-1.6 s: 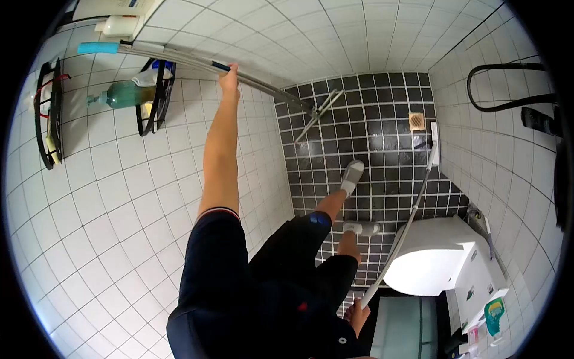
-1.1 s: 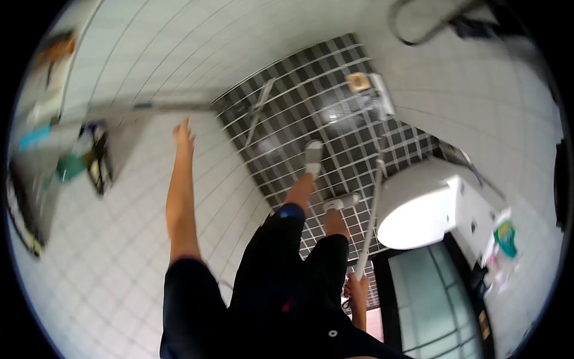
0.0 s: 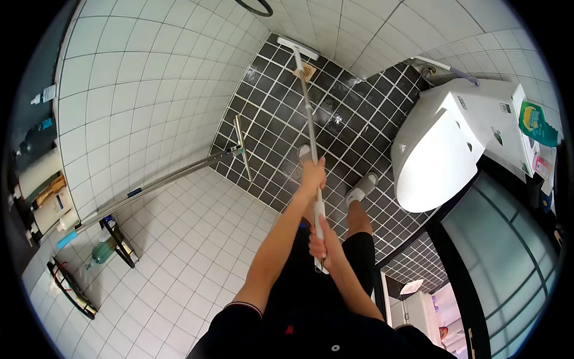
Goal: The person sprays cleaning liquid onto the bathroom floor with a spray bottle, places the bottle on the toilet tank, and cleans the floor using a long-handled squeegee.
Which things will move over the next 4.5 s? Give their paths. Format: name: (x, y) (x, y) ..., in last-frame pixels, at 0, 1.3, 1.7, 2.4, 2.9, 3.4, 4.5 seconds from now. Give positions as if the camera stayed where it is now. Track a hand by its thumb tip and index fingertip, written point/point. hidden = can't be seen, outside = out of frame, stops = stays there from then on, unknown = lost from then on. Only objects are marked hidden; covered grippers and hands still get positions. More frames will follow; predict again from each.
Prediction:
white long-handled squeegee: (312, 139) (292, 141) (290, 144) (310, 145) (299, 139) (304, 130) (316, 129)
left hand: (324, 157)/(322, 167) (304, 183)/(303, 192) (307, 189)/(303, 197) (328, 168)/(324, 177) (299, 150)/(306, 165) (305, 135)/(310, 151) (327, 139)/(331, 154)
right hand: (323, 216)/(316, 232) (295, 263)/(289, 282) (302, 262)/(298, 279) (330, 244)/(337, 248) (311, 245)/(312, 251) (312, 227)/(311, 238) (343, 235)/(340, 245)

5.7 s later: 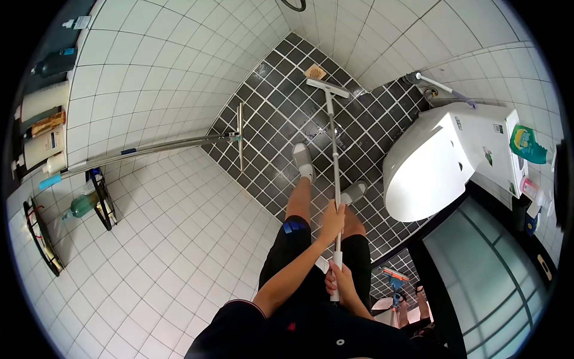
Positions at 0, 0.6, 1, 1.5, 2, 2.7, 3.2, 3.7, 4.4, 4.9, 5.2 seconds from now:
white long-handled squeegee: (336, 175) (310, 149) (274, 107) (248, 141) (263, 133) (286, 122) (278, 139) (306, 118) (347, 164) (357, 165) (355, 170)
pair of metal squeegees with blue grip: (148, 149) (148, 149) (148, 149) (148, 149) (148, 149) (148, 149) (148, 149) (148, 149) (143, 152) (155, 102) (213, 70)
left hand: (343, 204)/(341, 206) (312, 174)/(308, 175) (282, 123)/(278, 125) (256, 165)/(255, 165) (275, 149)/(276, 154) (298, 133)/(299, 136) (298, 160)/(294, 164) (336, 127)/(330, 133) (127, 145)/(127, 150) (148, 91)/(150, 92) (186, 28)/(189, 33)
right hand: (331, 263)/(331, 269) (291, 227)/(286, 239) (263, 167)/(256, 180) (238, 212)/(238, 228) (261, 197)/(263, 212) (298, 182)/(304, 194) (309, 201)/(315, 214) (351, 166)/(358, 180) (380, 253)/(383, 269) (387, 263)/(390, 283) (375, 269)/(375, 286)

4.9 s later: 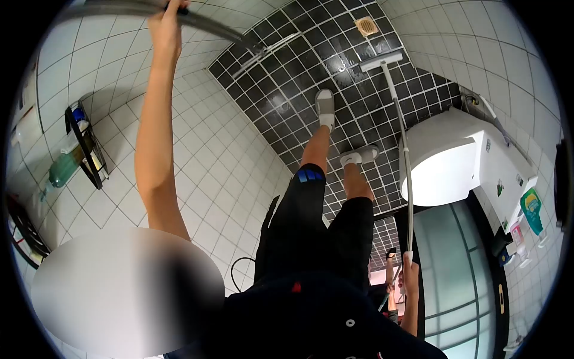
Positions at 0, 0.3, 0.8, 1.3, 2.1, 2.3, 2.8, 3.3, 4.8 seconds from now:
white long-handled squeegee: (405, 153) (402, 156) (394, 162) (392, 175) (383, 189) (375, 195) (297, 168) (294, 176) (280, 181)
pair of metal squeegees with blue grip: (179, 15) outside outside outside outside stops
right hand: (407, 254)/(405, 271) (397, 256)/(391, 269) (376, 263)/(368, 281) (371, 268)/(361, 278) (386, 279)/(389, 285) (386, 274)/(390, 280) (329, 228)/(332, 241) (326, 240)/(327, 253) (291, 194)/(298, 205)

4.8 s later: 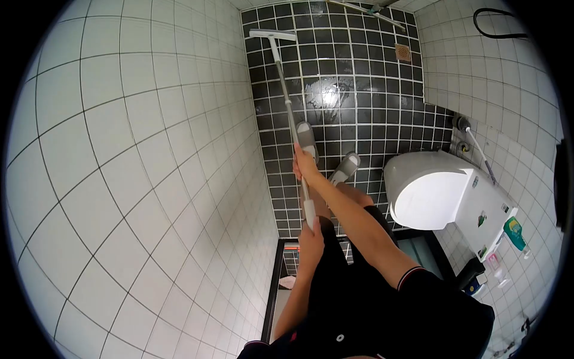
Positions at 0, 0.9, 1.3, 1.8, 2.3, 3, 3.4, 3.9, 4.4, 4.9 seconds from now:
white long-handled squeegee: (293, 127) (290, 133) (318, 76) (323, 111) (322, 133) (335, 121) (327, 142) (305, 162) (306, 165) (296, 137)
left hand: (316, 227)/(314, 234) (304, 256)/(292, 252) (302, 203)/(290, 196) (344, 244)/(333, 240) (351, 254)/(341, 250) (348, 234)/(344, 232) (347, 263)/(343, 262) (328, 294)/(315, 293) (312, 289)/(303, 293) (312, 247)/(304, 253)
right hand: (298, 152)/(297, 171) (291, 159)/(291, 175) (309, 93)/(309, 110) (321, 138)/(324, 155) (323, 158)/(328, 175) (334, 140)/(337, 153) (327, 163)/(327, 179) (303, 195)/(303, 211) (304, 192)/(300, 209) (297, 145)/(294, 165)

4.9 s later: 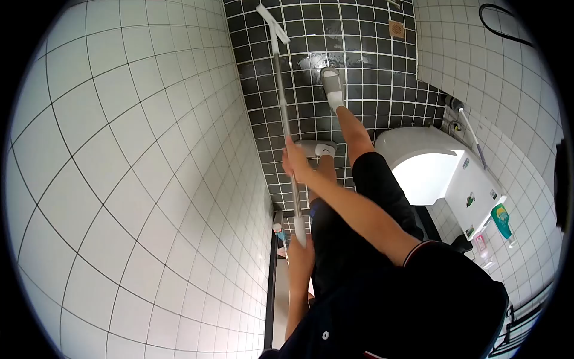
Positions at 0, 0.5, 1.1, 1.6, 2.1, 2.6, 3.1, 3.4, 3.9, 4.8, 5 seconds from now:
white long-handled squeegee: (287, 130) (292, 154) (298, 171) (293, 130) (282, 105) (302, 98) (296, 113) (300, 112) (301, 87) (340, 72) (312, 83)
left hand: (308, 236)/(301, 240) (323, 249)/(321, 258) (321, 272)/(316, 273) (315, 238)/(311, 239) (316, 221)/(310, 224) (336, 224)/(327, 226) (331, 228)/(322, 229) (332, 227)/(323, 228) (344, 216)/(333, 218) (401, 203)/(395, 207) (355, 217)/(350, 221)
right hand: (289, 137)/(287, 156) (293, 171)/(294, 185) (298, 201)/(302, 207) (291, 152)/(295, 162) (281, 131)/(283, 138) (297, 124)/(303, 132) (293, 135)/(298, 142) (293, 129)/(301, 136) (296, 114)/(304, 122) (377, 151)/(364, 163) (332, 119)/(318, 135)

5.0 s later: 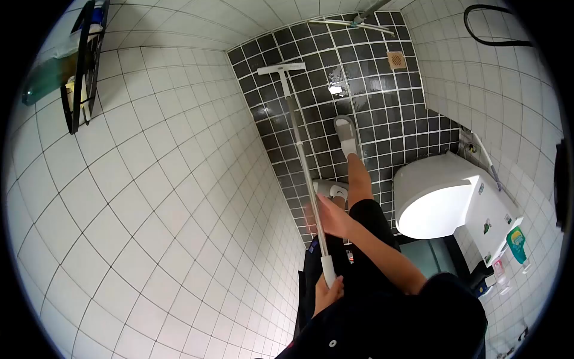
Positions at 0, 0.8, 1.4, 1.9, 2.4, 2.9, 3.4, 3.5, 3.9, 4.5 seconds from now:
white long-handled squeegee: (304, 163) (295, 158) (314, 157) (310, 150) (321, 146) (310, 138) (306, 147) (305, 141) (286, 139) (266, 142)
left hand: (340, 273)/(338, 275) (331, 246)/(335, 255) (347, 245)/(348, 253) (343, 236)/(344, 238) (350, 230)/(355, 242) (335, 235)/(341, 252) (325, 239)/(330, 253) (324, 229)/(330, 243) (301, 222)/(310, 233) (271, 229)/(279, 238)
right hand: (320, 196)/(310, 210) (303, 170)/(305, 188) (320, 171)/(322, 188) (317, 160)/(320, 178) (325, 151)/(326, 164) (323, 157)/(326, 172) (313, 156)/(314, 174) (312, 145)/(314, 162) (290, 140)/(296, 158) (270, 148)/(271, 166)

